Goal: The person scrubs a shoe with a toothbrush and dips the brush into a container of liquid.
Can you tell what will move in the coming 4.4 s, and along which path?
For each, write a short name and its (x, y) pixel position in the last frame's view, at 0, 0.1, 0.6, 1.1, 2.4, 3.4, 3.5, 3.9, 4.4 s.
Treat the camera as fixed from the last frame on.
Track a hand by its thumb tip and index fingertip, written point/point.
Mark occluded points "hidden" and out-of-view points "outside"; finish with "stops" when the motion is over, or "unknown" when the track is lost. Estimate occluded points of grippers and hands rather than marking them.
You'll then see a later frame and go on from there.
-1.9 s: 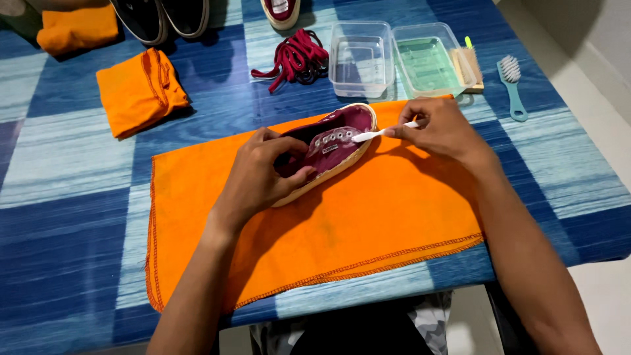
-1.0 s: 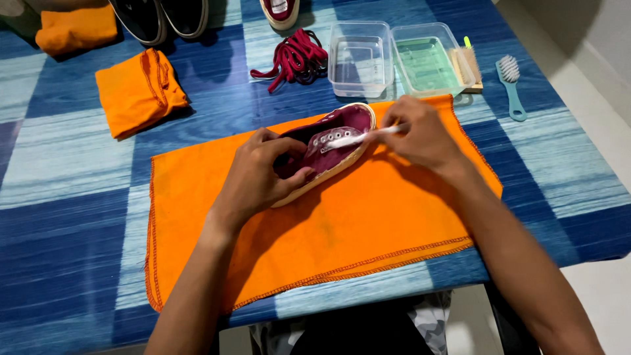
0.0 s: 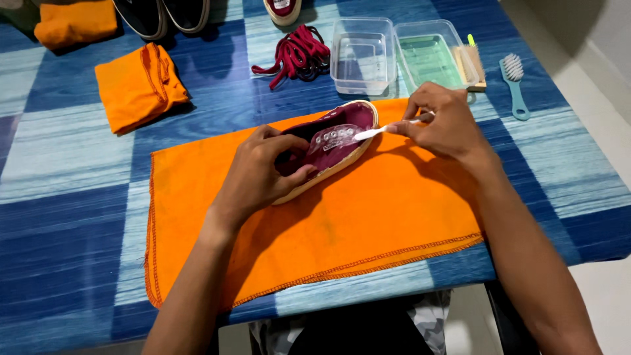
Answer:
white toothbrush: (392, 126) (382, 133) (381, 134) (380, 135) (389, 125) (396, 116) (385, 126) (393, 115) (354, 146)
left hand: (308, 168)/(306, 148) (310, 169)/(307, 149) (309, 169)/(307, 149) (309, 168)/(306, 148) (311, 169)/(308, 148) (319, 163)/(314, 147) (319, 164)/(314, 149) (315, 168)/(306, 152) (292, 205)/(282, 171)
right hand: (393, 128)/(407, 120) (379, 137)/(395, 129) (377, 135)/(392, 127) (376, 136)/(393, 128) (387, 129)/(402, 118) (388, 119)/(401, 112) (379, 128)/(393, 121) (387, 115)/(399, 109) (351, 149)/(362, 140)

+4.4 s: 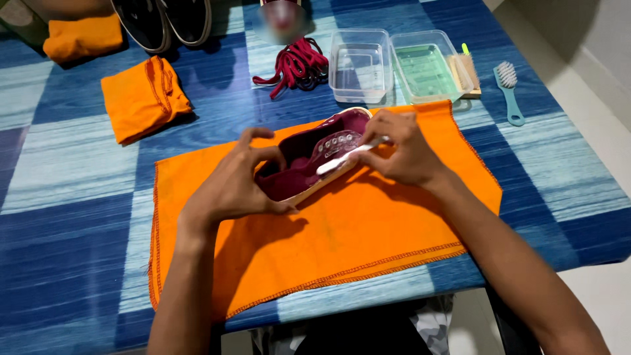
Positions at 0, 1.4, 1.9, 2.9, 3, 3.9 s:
maroon canvas shoe: (314, 157) (330, 146) (330, 145) (330, 148) (331, 147) (326, 144)
white toothbrush: (353, 154) (361, 138) (358, 142) (356, 143) (365, 134) (360, 138)
left hand: (293, 212)/(283, 179) (339, 181)/(318, 166) (340, 180)/(323, 157) (339, 183)/(321, 162) (340, 183)/(322, 162) (339, 177)/(315, 165)
right hand: (350, 156)/(361, 147) (358, 140)/(368, 133) (354, 144)/(361, 136) (353, 145)/(361, 140) (364, 135)/(374, 132) (358, 140)/(367, 133)

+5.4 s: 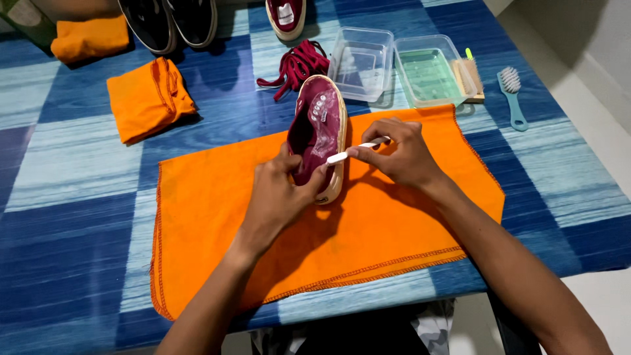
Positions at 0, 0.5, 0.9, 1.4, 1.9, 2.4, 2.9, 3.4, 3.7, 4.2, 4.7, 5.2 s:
white toothbrush: (359, 149) (348, 160) (355, 145) (349, 156) (354, 143) (359, 131) (355, 141) (346, 160) (346, 154) (343, 159) (344, 151) (345, 144)
left hand: (328, 170)/(306, 187) (310, 163)/(307, 165) (306, 162)/(307, 164) (306, 163)/(306, 168) (306, 164)/(306, 169) (307, 165)/(305, 169) (307, 164)/(306, 168) (306, 165)/(305, 170) (307, 170)/(306, 170) (306, 176)/(308, 169) stops
right hand: (348, 152)/(363, 150) (340, 163)/(345, 160) (349, 149)/(353, 143) (341, 157)/(345, 156) (348, 144)/(351, 144) (350, 132)/(356, 133) (347, 147)/(350, 145) (337, 164)/(340, 160) (338, 158)/(343, 154) (333, 163)/(338, 159) (332, 153)/(337, 150) (338, 146)/(344, 144)

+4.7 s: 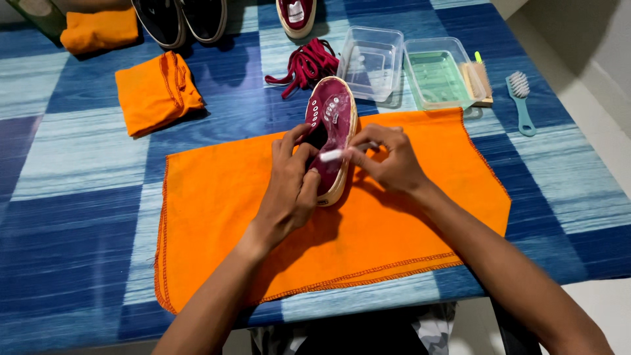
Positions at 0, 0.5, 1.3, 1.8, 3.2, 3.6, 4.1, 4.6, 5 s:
maroon canvas shoe: (330, 139) (330, 139) (332, 139) (331, 140) (333, 141) (341, 145) stops
white toothbrush: (352, 151) (354, 144) (347, 156) (352, 151) (351, 149) (361, 148) (352, 157) (366, 149) (366, 147)
left hand: (313, 175)/(319, 164) (313, 176)/(319, 164) (313, 176)/(320, 164) (314, 178)/(321, 164) (316, 176)/(325, 166) (324, 180)/(331, 171) stops
right hand: (341, 153)/(345, 149) (347, 145)/(352, 144) (338, 158)/(343, 153) (345, 155)/(349, 149) (343, 148)/(348, 146) (350, 147)/(354, 144) (343, 157)/(350, 153) (356, 148)/(363, 146) (357, 149)/(363, 142)

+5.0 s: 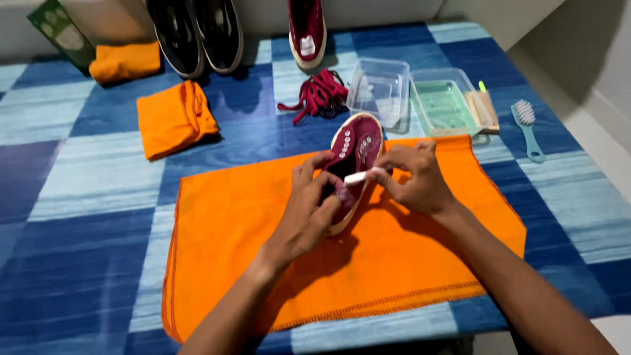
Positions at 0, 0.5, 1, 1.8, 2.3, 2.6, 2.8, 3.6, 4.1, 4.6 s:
white toothbrush: (376, 174) (366, 182) (371, 178) (371, 175) (371, 181) (374, 175) (367, 182) (368, 183) (373, 176) (376, 176)
right hand: (367, 175)/(373, 169) (360, 184)/(366, 179) (364, 177)/(372, 179) (365, 175)/(374, 177) (362, 183)/(370, 179) (364, 177)/(371, 176) (358, 182)/(365, 178) (359, 186)/(367, 180) (365, 178)/(371, 173) (368, 177)/(374, 174)

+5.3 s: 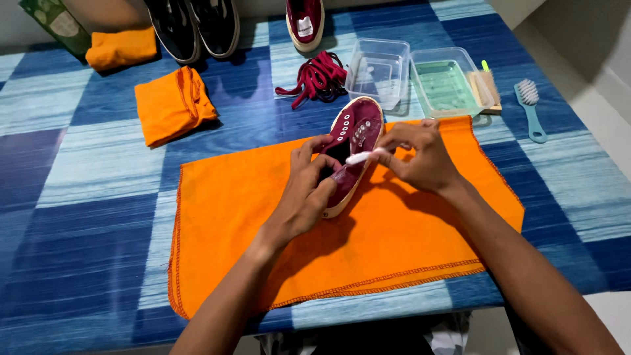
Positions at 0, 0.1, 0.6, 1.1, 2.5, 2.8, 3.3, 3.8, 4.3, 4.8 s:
maroon canvas shoe: (350, 154) (350, 153) (350, 154) (351, 152) (391, 156) (390, 156) (382, 152) (367, 155) (360, 155) (361, 155)
white toothbrush: (377, 153) (383, 136) (382, 137) (399, 119) (454, 97) (453, 87) (451, 91) (421, 105) (378, 160) (386, 150)
left hand: (332, 188)/(342, 178) (332, 187)/(342, 177) (334, 186)/(341, 176) (352, 196)/(344, 173) (387, 192)/(373, 173) (383, 193)/(369, 174) (378, 189)/(364, 169) (361, 184)/(345, 167) (355, 188)/(338, 169) (356, 192)/(337, 173)
right hand: (369, 156)/(377, 150) (375, 137)/(384, 133) (371, 138)/(377, 139) (397, 121)/(404, 114) (463, 114)/(456, 100) (468, 102)/(459, 92) (468, 108)/(456, 97) (419, 108)/(423, 104) (366, 159)/(379, 154) (377, 147)/(389, 143)

